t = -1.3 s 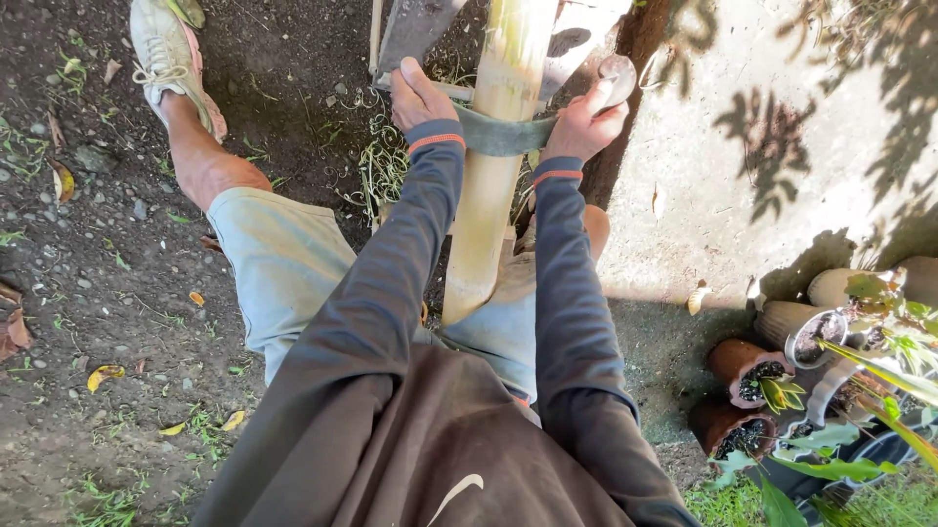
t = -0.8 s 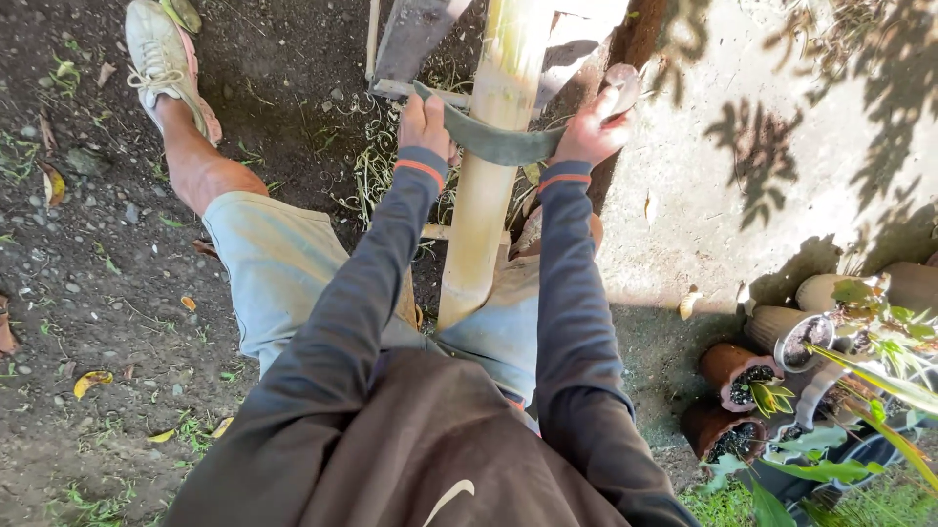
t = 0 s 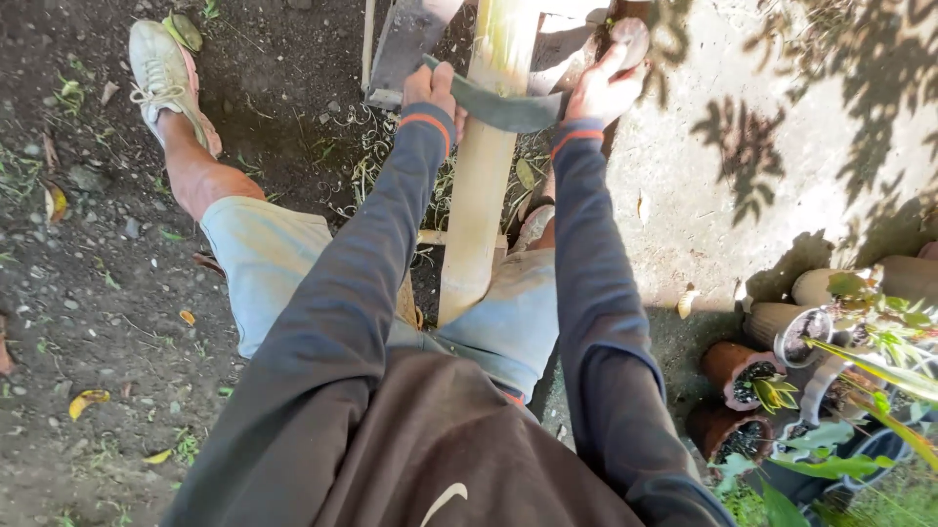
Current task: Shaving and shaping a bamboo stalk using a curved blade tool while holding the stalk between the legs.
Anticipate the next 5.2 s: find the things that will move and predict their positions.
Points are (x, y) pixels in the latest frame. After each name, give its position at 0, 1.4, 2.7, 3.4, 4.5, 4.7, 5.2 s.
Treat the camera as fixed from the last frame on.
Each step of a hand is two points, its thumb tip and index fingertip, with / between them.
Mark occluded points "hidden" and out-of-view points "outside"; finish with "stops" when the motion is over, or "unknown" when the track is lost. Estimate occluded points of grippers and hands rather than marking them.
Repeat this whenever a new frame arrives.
curved blade knife: (525, 114) (528, 66) (525, 116) (520, 100) (506, 131) (495, 145) (500, 124)
left hand: (446, 64)/(452, 86) outside/(440, 17) (435, 52)/(441, 70) (435, 42)/(441, 61) (455, 110)/(438, 103) (416, 91)/(413, 96) (417, 69)/(420, 81)
right hand: (626, 43)/(646, 52) outside/(653, 7) (615, 48)/(621, 50) (622, 23)/(633, 29) (592, 76)/(594, 78) (580, 92)/(575, 94) (589, 64)/(593, 66)

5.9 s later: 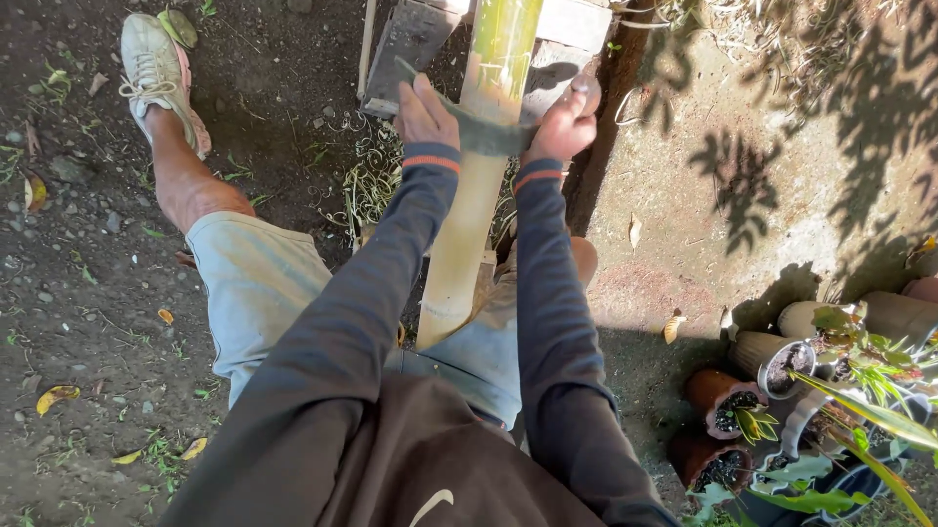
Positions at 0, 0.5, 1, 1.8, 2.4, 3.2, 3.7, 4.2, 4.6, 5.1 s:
curved blade knife: (498, 139) (510, 126) (514, 117) (504, 141) (528, 107) (527, 144) (489, 184) (497, 180) (501, 150) (507, 147)
bamboo stalk: (476, 176) (476, 176) (476, 176) (476, 176) (476, 176) (460, 167) (505, 158) stops
left hand: (422, 81)/(422, 85) (441, 55)/(441, 65) (454, 33)/(450, 40) (450, 52)/(447, 57) (497, 180)/(452, 139) (449, 268)/(458, 243) (406, 149)/(405, 158) (415, 119)/(417, 121) (423, 86)/(421, 88) (440, 62)/(441, 75)
right hand: (587, 92)/(574, 98) (588, 100)/(569, 104) (592, 96)/(569, 101) (582, 119)/(560, 127) (584, 110)/(568, 113) (583, 149)/(569, 145) (590, 149)/(576, 153) (578, 142)/(562, 147) (596, 110)/(580, 115) (594, 114)/(575, 117)

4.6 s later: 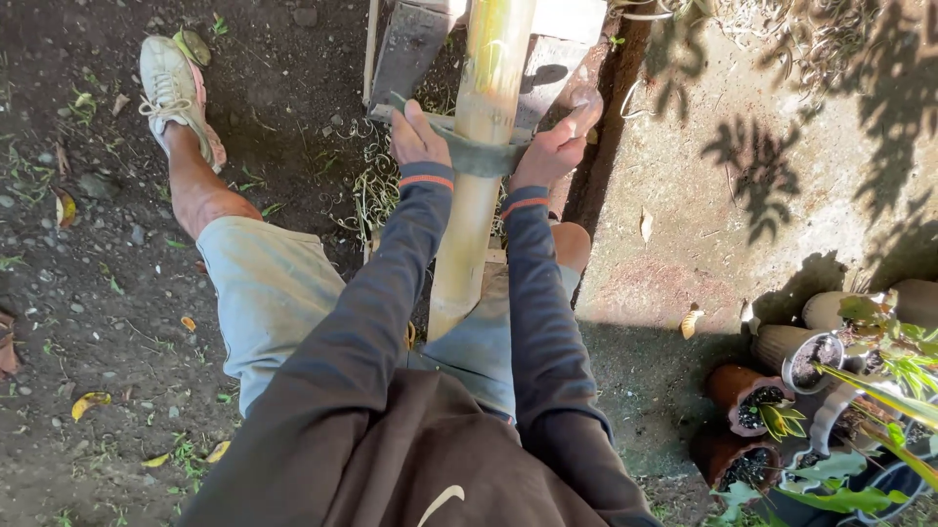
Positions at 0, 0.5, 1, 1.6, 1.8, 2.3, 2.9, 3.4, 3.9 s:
curved blade knife: (488, 158) (494, 155) (497, 147) (514, 101) (519, 104) (521, 75) (502, 134) (497, 140) (504, 106)
left hand: (411, 103)/(410, 106) (424, 81)/(427, 92) (433, 75)/(433, 85) (445, 20)/(448, 30) (448, 26)/(454, 42) (443, 13)/(448, 25) (438, 70)/(439, 74) (426, 82)/(428, 90) (451, 72)/(448, 72)
right hand: (575, 116)/(562, 122) (575, 120)/(559, 124) (578, 121)/(555, 131) (600, 79)/(588, 88) (600, 63)/(591, 72) (600, 28)/(602, 43) (577, 107)/(560, 115) (575, 106)/(557, 112) (575, 94)/(561, 100)

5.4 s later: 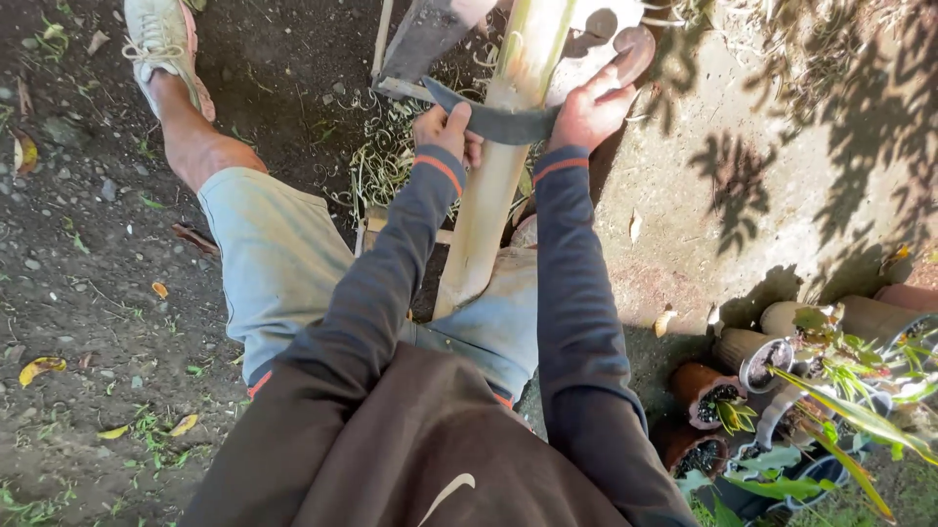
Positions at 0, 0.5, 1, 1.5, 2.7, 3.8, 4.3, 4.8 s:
curved blade knife: (520, 127) (523, 121) (525, 119) (520, 142) (527, 108) (518, 151) (519, 135) (526, 132)
left hand: (464, 104)/(468, 123) (468, 89)/(472, 107) (476, 81)/(476, 98) (466, 112)/(471, 125) (478, 67)/(473, 88) (472, 116)/(471, 125) (476, 93)/(474, 99) (482, 83)/(479, 97)
right hand: (614, 66)/(617, 77) (616, 71)/(631, 87) (621, 79)/(611, 94) (613, 95)/(610, 98) (623, 64)/(626, 75) (599, 116)/(589, 115) (606, 99)/(592, 106) (615, 101)/(607, 101)

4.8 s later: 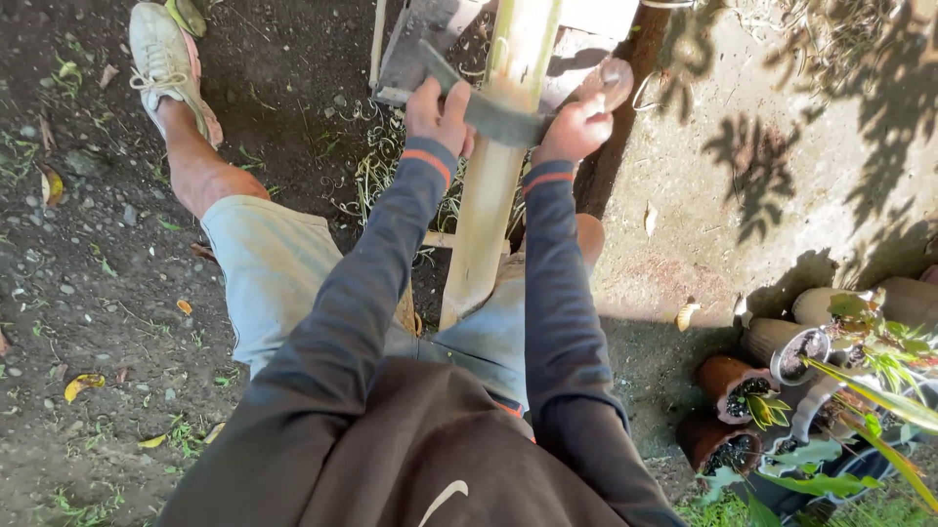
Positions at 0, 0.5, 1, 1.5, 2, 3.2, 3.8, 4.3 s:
curved blade knife: (516, 127) (522, 109) (504, 181) (536, 100) (540, 75) (523, 197) (609, 187) (572, 211)
bamboo stalk: (495, 164) (495, 164) (495, 164) (495, 164) (495, 164) (495, 164) (486, 188) (490, 179)
left hand: (464, 83)/(463, 96) (456, 65)/(455, 86) (444, 141)/(439, 160) (489, 82)/(480, 63) (487, 63)/(477, 42) (480, 194)/(462, 187) (495, 284)/(450, 242) (501, 300)/(456, 268)
right hand: (607, 87)/(600, 88) (597, 60)/(641, 64) (522, 195)/(532, 185) (553, 126)/(576, 100) (562, 104)/(584, 77) (535, 217)/(553, 197) (596, 218)/(592, 240) (567, 238)/(553, 255)

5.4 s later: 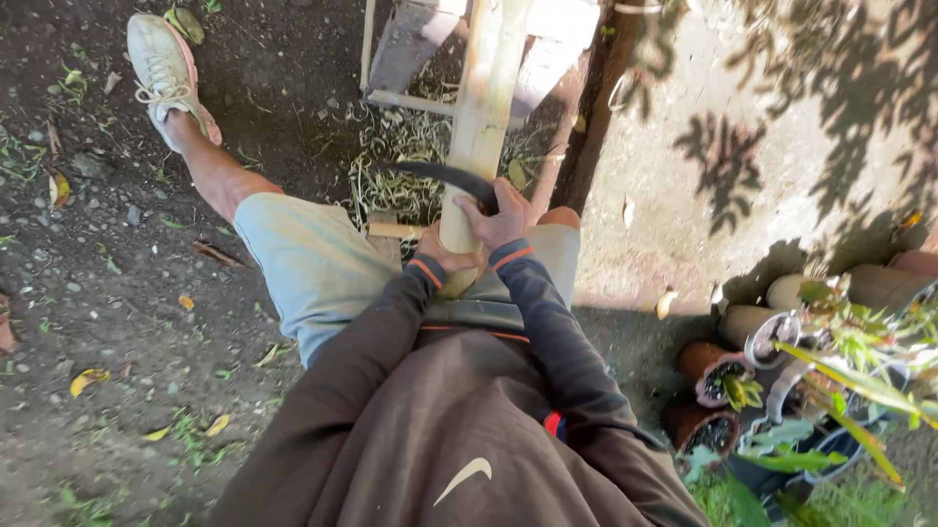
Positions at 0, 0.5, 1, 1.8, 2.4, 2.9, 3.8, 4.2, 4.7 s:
curved blade knife: (466, 181) (450, 164) (454, 168) (503, 124) (519, 22) (519, 69) (512, 74) (506, 121) (517, 42)
bamboo stalk: (478, 135) (477, 128) (479, 120) (469, 155) stops
left hand: (480, 260)/(461, 228) (478, 259)/(437, 210) (477, 265)/(430, 228) (460, 115)/(453, 95) (464, 24)/(453, 13) (469, 70)/(455, 55) (463, 70)/(455, 64) (457, 128)/(444, 117) (465, 42)/(444, 19)
right hand: (457, 198)/(486, 192) (444, 190)/(483, 185) (464, 188)/(491, 195) (511, 138)/(542, 135) (516, 47)/(560, 20) (512, 92)/(552, 90) (511, 95)/(551, 93) (505, 139)/(539, 142) (518, 65)/(559, 57)

